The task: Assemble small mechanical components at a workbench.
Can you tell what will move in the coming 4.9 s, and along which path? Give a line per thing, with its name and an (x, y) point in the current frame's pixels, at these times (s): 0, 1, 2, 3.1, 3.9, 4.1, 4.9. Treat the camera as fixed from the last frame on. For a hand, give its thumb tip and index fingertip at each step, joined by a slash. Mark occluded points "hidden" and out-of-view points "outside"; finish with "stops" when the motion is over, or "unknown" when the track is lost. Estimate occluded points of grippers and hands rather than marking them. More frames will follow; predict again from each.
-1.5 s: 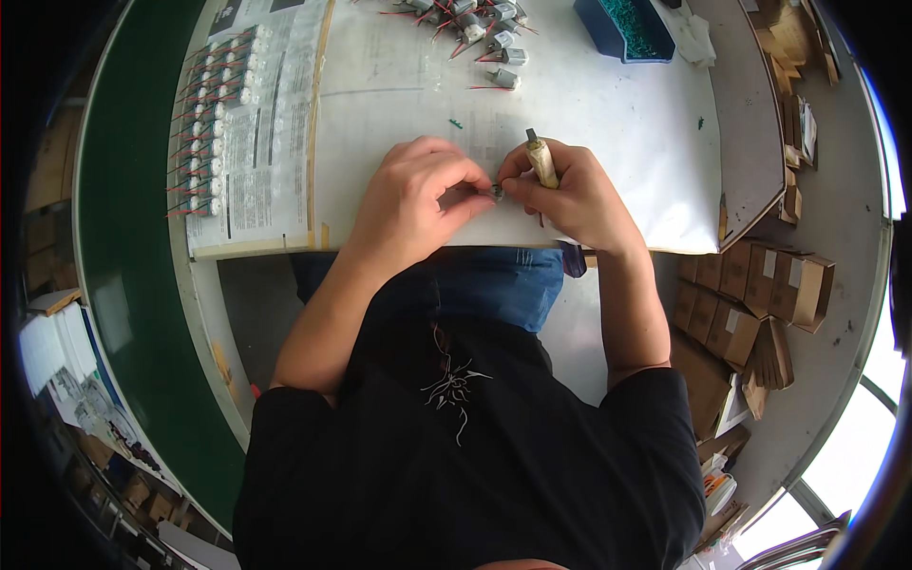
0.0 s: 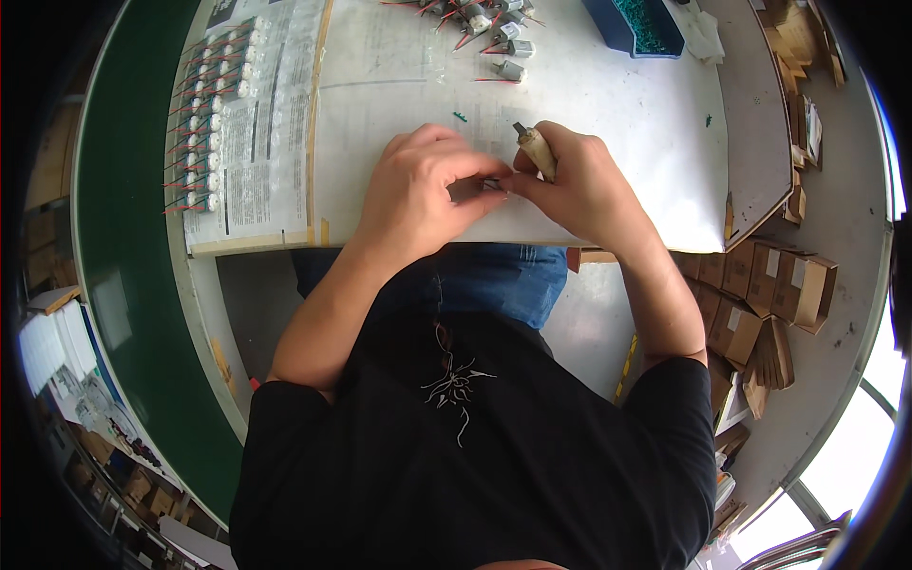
tape-wrapped tool with purple handle: (540, 154) (579, 208) (576, 207) (610, 195) (627, 175) (666, 49) hidden
small silver motor with wires: (493, 185) (497, 186) (492, 188) (231, 116) stops
small silver motor with wires: (510, 70) (510, 70) (510, 70) (510, 70) (510, 70) (493, 90) (423, 181)
left hand: (495, 193)/(491, 174) (490, 194)/(492, 172) (491, 196)/(495, 174) (234, 122)/(229, 107) (342, 93)/(331, 44) (501, 80)/(520, 56) (433, 190)/(429, 169)
right hand: (518, 178)/(528, 168) (518, 177)/(552, 208) (512, 180)/(553, 208) (639, 138)/(606, 181) (640, 115)/(606, 143) (644, 40)/(647, 44) (471, 124)/(484, 111)

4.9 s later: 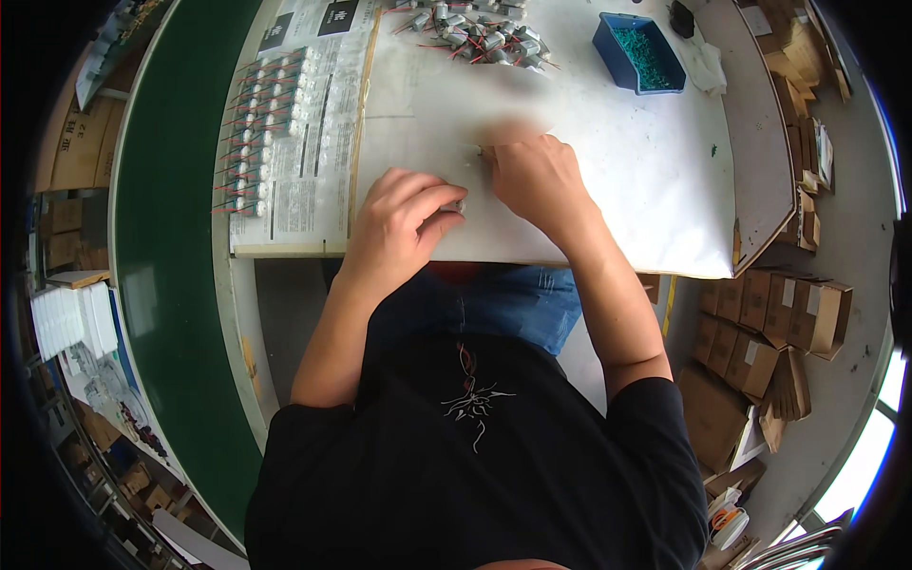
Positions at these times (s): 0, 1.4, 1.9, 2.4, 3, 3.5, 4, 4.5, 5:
tape-wrapped tool with purple handle: hidden (560, 219) (534, 191) (516, 182) (562, 220) (571, 213) stops
small silver motor with wires: (453, 207) hidden (482, 210) (484, 209) (487, 207) (488, 206) (489, 207) (488, 209) (478, 208)
tiny green component: hidden (510, 217) (494, 207) (493, 207) (496, 207) (497, 205) (496, 206) (496, 208) (485, 207)
left hand: (461, 216)/(458, 196) (501, 232)/(497, 224) (480, 215)/(477, 201) (479, 213)/(476, 200) (483, 214)/(485, 197) (483, 213)/(483, 196) (485, 215)/(483, 198) (483, 215)/(483, 198) (469, 215)/(471, 194)
right hand: (496, 158)/(508, 147) (516, 215)/(518, 204) (503, 204)/(502, 201) (497, 195)/(507, 192) (529, 192)/(534, 201) (506, 194)/(544, 217) (508, 189)/(540, 215) (507, 196)/(536, 217) (514, 191)/(538, 214)

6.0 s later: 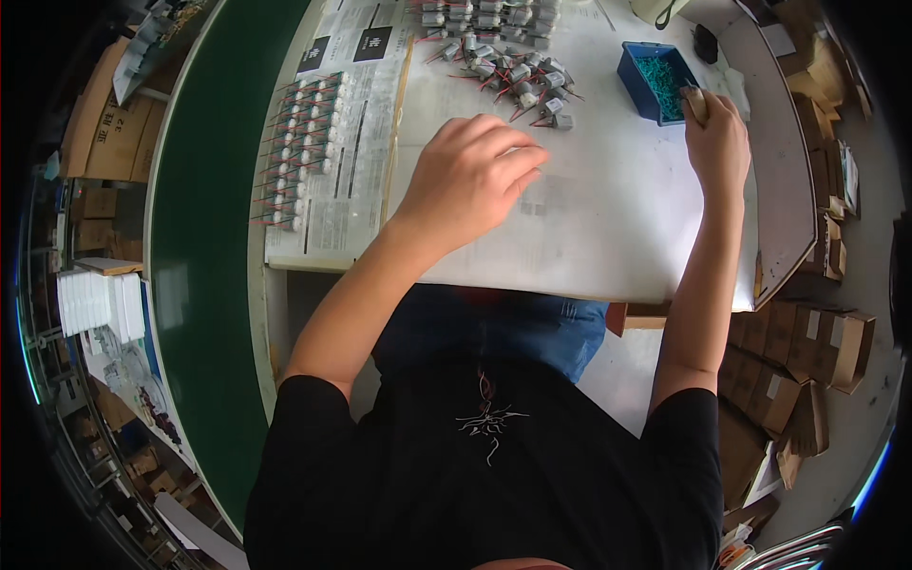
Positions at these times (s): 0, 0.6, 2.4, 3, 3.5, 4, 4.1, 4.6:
tape-wrapped tool with purple handle: (695, 107) (666, 82) (630, 200) (567, 184) (551, 194) (548, 195) (547, 194) (596, 229)
small silver motor with wires: (561, 123) (535, 192) (530, 208) (517, 211) (512, 212) (510, 212) (509, 212) (518, 214)
tiny green component: hidden hidden (584, 181) (531, 208) (526, 213) (521, 213) (520, 212) (531, 215)
left hand: (523, 172)/(528, 158) (530, 201)/(531, 190) (530, 221)/(535, 195) (518, 222)/(510, 192) (516, 226)/(507, 188) (517, 226)/(509, 192) (517, 224)/(511, 194) (518, 225)/(518, 204)
right hand: (684, 100)/(687, 98) (665, 94)/(666, 91) (592, 182)/(592, 183) (538, 203)/(538, 201) (534, 209)/(534, 202) (529, 210)/(536, 199) (526, 210)/(540, 200) (544, 209)/(565, 225)

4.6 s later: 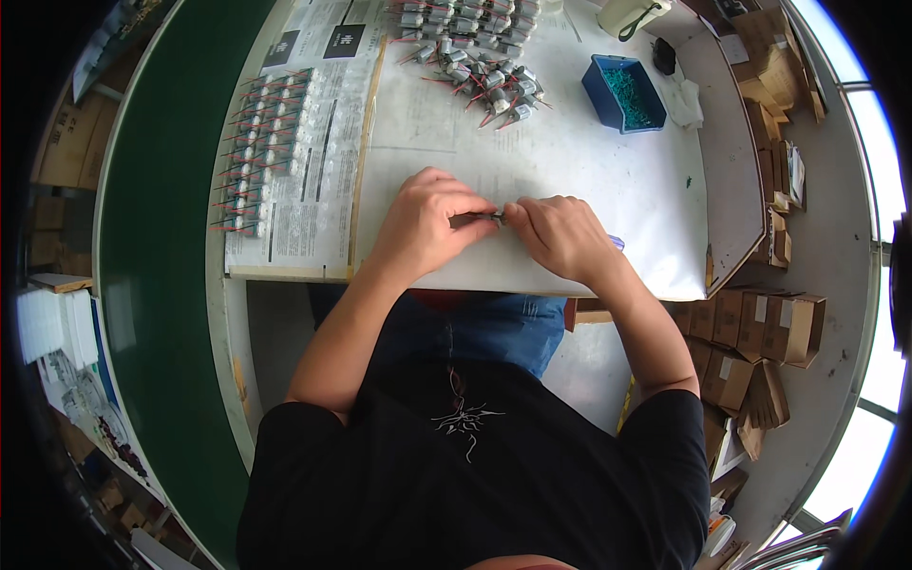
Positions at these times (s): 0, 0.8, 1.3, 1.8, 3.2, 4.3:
tape-wrapped tool with purple handle: (561, 229) (562, 231) (560, 231) (563, 229) (636, 102) (606, 207)
small silver motor with wires: (489, 217) (486, 218) (488, 217) (458, 218) (281, 185) (281, 185)
small silver motor with wires: (520, 113) (520, 113) (520, 113) (520, 113) (502, 200) hidden
tiny green component: (497, 217) (495, 218) (495, 217) (466, 217) hidden hidden
left hand: (484, 227)/(485, 207) (484, 227)/(484, 207) (484, 225)/(484, 204) (450, 225)/(449, 206) (495, 210)/(494, 196) (550, 210)/(537, 207)
right hand: (512, 211)/(530, 226) (503, 216)/(528, 231) (506, 209)/(528, 228) (510, 208)/(532, 229) (630, 102)/(633, 103) (556, 195)/(558, 186)

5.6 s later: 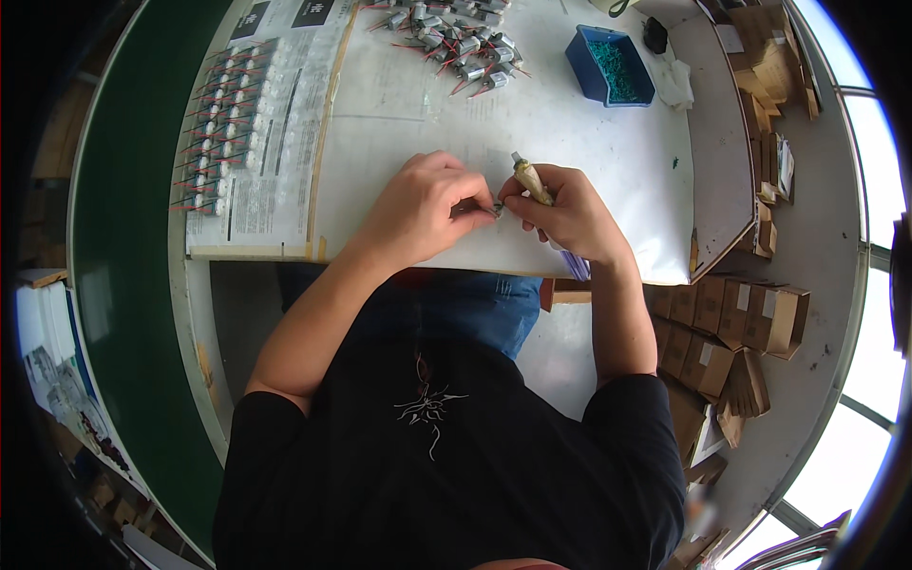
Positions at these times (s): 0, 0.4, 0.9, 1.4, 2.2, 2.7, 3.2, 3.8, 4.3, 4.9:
tape-wrapped tool with purple handle: (543, 199) (539, 203) (530, 197) (534, 196) (564, 227) (565, 224) (565, 227) (567, 230) (548, 208) (532, 204)
small silver motor with wires: (489, 209) (489, 209) (487, 208) (489, 205) (492, 207) (492, 208) (492, 208) (494, 206) (303, 201) (228, 188)
left hand: (482, 218)/(479, 203) (483, 219)/(480, 201) (484, 219)/(480, 199) (491, 215)/(496, 192) (489, 218)/(491, 198) (487, 218)/(490, 199) (486, 216)/(492, 200) (490, 217)/(494, 199) (317, 211)/(305, 186) (238, 194)/(231, 188)
right hand: (507, 201)/(503, 201) (506, 208)/(511, 205) (501, 206)/(510, 196) (502, 204)/(521, 202) (514, 198)/(534, 222) (509, 197)/(536, 228) (505, 204)/(533, 233) (509, 200)/(537, 231) (540, 177)/(547, 219) (528, 181)/(533, 210)

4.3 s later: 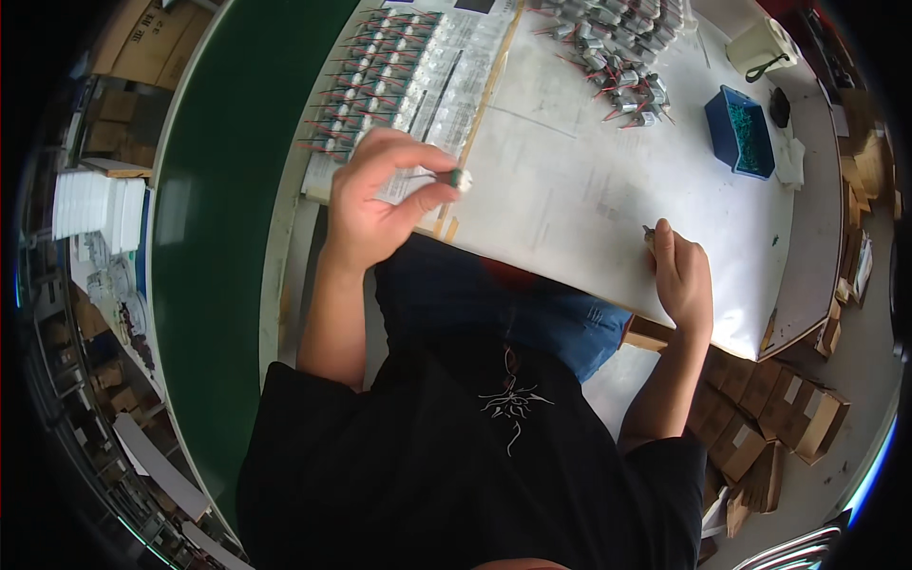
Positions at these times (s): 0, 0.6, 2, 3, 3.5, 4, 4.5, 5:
tape-wrapped tool with purple handle: (657, 249) (643, 242) (725, 130) (762, 142) (672, 261) (691, 260) (687, 251) (656, 249)
small silver motor with wires: (455, 180) (361, 143) hidden (338, 153) stops
small silver motor with wires: hidden hidden (530, 69) (600, 221) (604, 218) (611, 214) (606, 214) (606, 222)
tiny green component: hidden hidden hidden hidden (648, 212) (659, 204) (651, 213) (612, 222)
left hand: (453, 192)/(450, 165) (363, 151)/(358, 143) (523, 61)/(546, 52) (589, 228)/(601, 213) (630, 220)/(633, 203) (646, 213)/(655, 197) (593, 220)/(599, 206) (591, 224)/(597, 216)
right hand: (659, 219)/(652, 260) (646, 220)/(641, 247) (731, 139)/(723, 128) (750, 141)/(753, 144) (666, 226)/(665, 218) (664, 212)/(662, 205) (664, 207)/(656, 206) (622, 224)/(616, 219)

